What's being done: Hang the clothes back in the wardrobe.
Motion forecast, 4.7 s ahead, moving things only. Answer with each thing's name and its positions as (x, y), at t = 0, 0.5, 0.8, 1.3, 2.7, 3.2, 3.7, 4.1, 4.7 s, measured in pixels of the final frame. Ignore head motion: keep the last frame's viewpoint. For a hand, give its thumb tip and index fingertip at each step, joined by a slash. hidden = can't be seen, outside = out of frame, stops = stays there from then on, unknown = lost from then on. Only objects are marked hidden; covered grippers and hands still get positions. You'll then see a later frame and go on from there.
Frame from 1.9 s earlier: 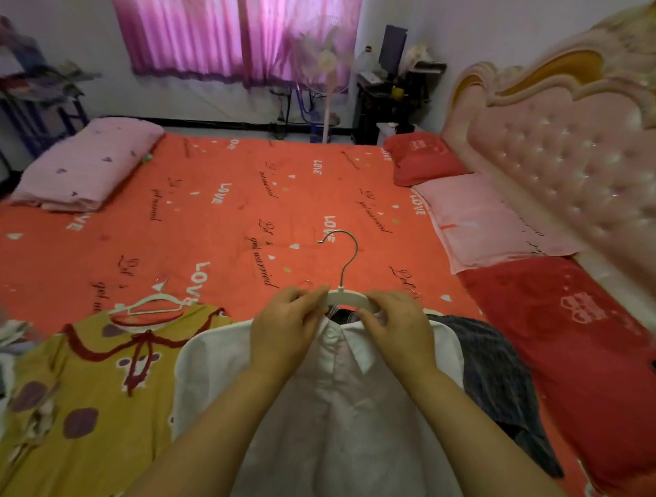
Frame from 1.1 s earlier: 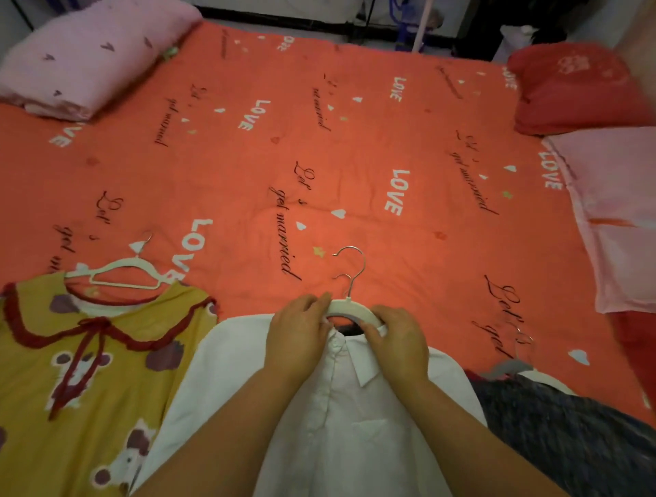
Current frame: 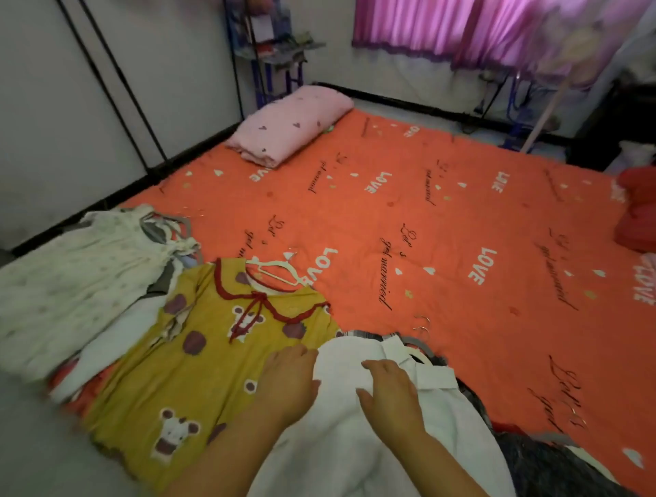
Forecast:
cream floral sleeveless dress: (77, 282) (77, 282) (77, 282) (77, 282) (77, 282) (134, 291) (114, 256) (23, 230) outside
left hand: (322, 372)/(319, 348) (51, 388)/(52, 356) outside outside (81, 208)/(95, 202) (136, 224)/(147, 218) (112, 196)/(125, 181) (30, 167)/(46, 149) outside
right hand: (355, 379)/(360, 351) (133, 381)/(148, 345) (2, 377)/(26, 344) outside/(6, 286) (116, 219)/(130, 217) (185, 227)/(196, 224) (146, 202)/(150, 199) (35, 173)/(40, 165) outside

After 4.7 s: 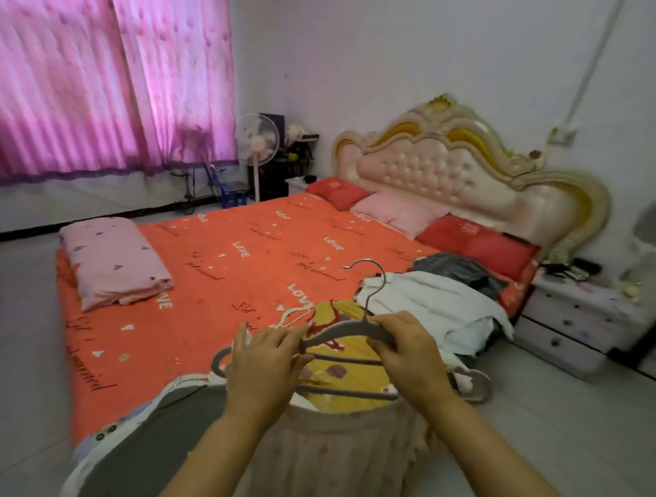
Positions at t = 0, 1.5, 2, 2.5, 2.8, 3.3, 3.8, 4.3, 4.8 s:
cream floral sleeveless dress: (333, 456) (493, 330) (421, 288) (369, 300) (345, 311) (322, 342) (327, 359) (314, 348) (314, 348)
left hand: (305, 364)/(303, 332) (463, 244)/(460, 229) (376, 227)/(369, 217) (326, 247)/(319, 240) (305, 266)/(299, 261) (283, 308)/(271, 301) (293, 331)/(274, 324) (276, 326)/(263, 320) (214, 376)/(193, 370)
right hand: (367, 336)/(362, 321) (492, 242)/(487, 225) (390, 223)/(383, 210) (344, 241)/(336, 232) (323, 260)/(315, 253) (296, 298)/(291, 294) (297, 319)/(293, 310) (296, 318)/(284, 310) (235, 364)/(224, 357)

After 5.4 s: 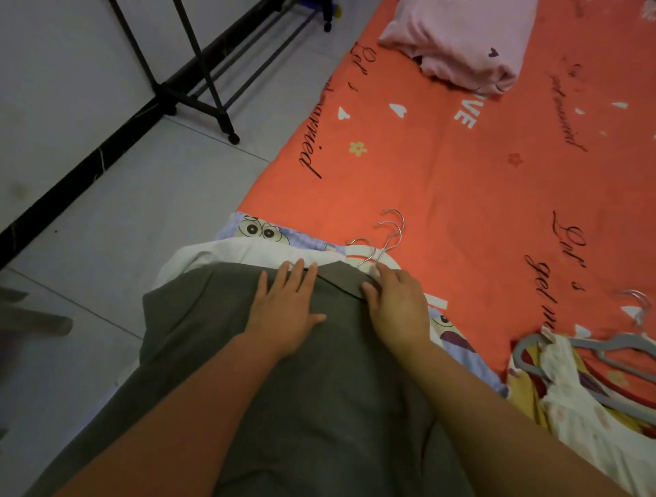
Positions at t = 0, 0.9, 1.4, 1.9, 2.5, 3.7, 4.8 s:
olive green short-sleeved shirt: (308, 395) outside hidden hidden hidden hidden outside
left hand: (327, 303)/(313, 252) (354, 358)/(397, 287) unknown
right hand: (366, 280)/(378, 261) (540, 243)/(541, 247) unknown

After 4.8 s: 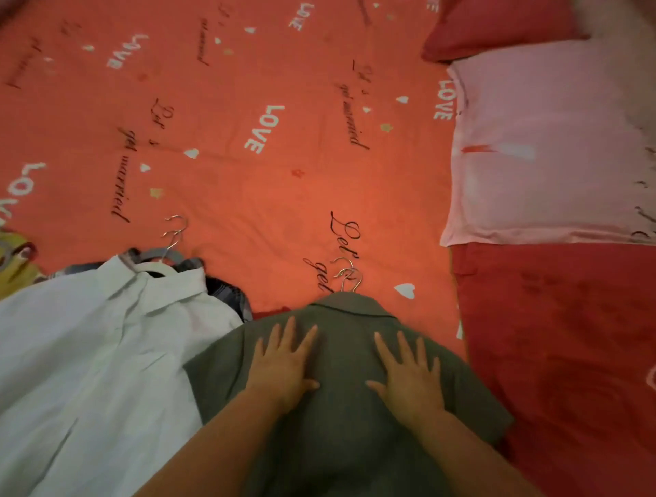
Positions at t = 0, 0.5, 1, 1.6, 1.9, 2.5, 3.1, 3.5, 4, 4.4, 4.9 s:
olive green short-sleeved shirt: (346, 410) (377, 485) stops
left hand: (317, 375)/(317, 317) (299, 382)/(297, 331) outside unknown
right hand: (364, 372)/(378, 325) (363, 380)/(375, 337) outside/(115, 441) unknown

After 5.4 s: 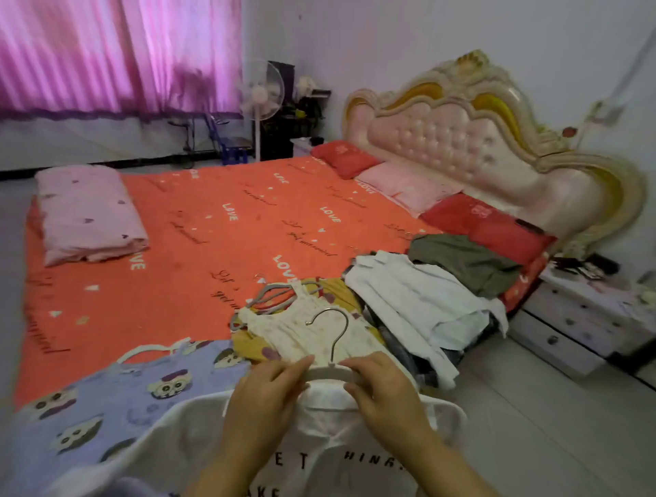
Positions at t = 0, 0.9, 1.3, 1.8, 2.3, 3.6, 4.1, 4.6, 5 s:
white shirt with black lettering: (323, 461) (566, 353) (510, 283) (439, 251) (398, 273) (363, 284) stops
left hand: (298, 387)/(308, 361) (550, 302)/(553, 284) (491, 240)/(487, 229) (417, 218)/(411, 212) (375, 246)/(369, 241) (386, 256)/(374, 252) (364, 292)/(347, 284) (319, 291)/(304, 282) (283, 291)/(271, 285)
right hand: (344, 380)/(336, 360) (580, 298)/(574, 285) (509, 240)/(504, 232) (427, 218)/(421, 214) (382, 242)/(376, 240) (399, 249)/(390, 248) (380, 281)/(368, 277) (341, 282)/(331, 277) (305, 281)/(299, 279)

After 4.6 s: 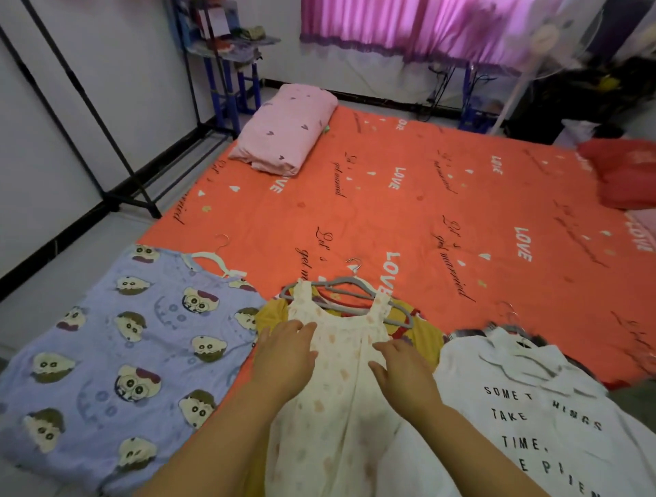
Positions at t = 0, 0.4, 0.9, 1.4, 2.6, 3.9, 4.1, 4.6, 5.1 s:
cream floral sleeveless dress: (333, 410) (333, 410) (348, 398) (351, 396) (148, 475) (38, 378) (74, 355) (146, 336) (195, 357)
mustard yellow top with red trim: (415, 338) (415, 338) (419, 336) (418, 334) outside outside outside (126, 306) (213, 320)
left hand: (317, 343)/(315, 314) (318, 300)/(318, 283) (339, 284)/(338, 273) (342, 279)/(347, 264) outside outside outside (75, 189)/(84, 169) (180, 234)/(188, 222)
right hand: (368, 356)/(369, 336) (358, 309)/(360, 300) (363, 289)/(366, 281) (364, 286)/(365, 269) outside outside outside (107, 206)/(107, 179) (202, 244)/(208, 230)

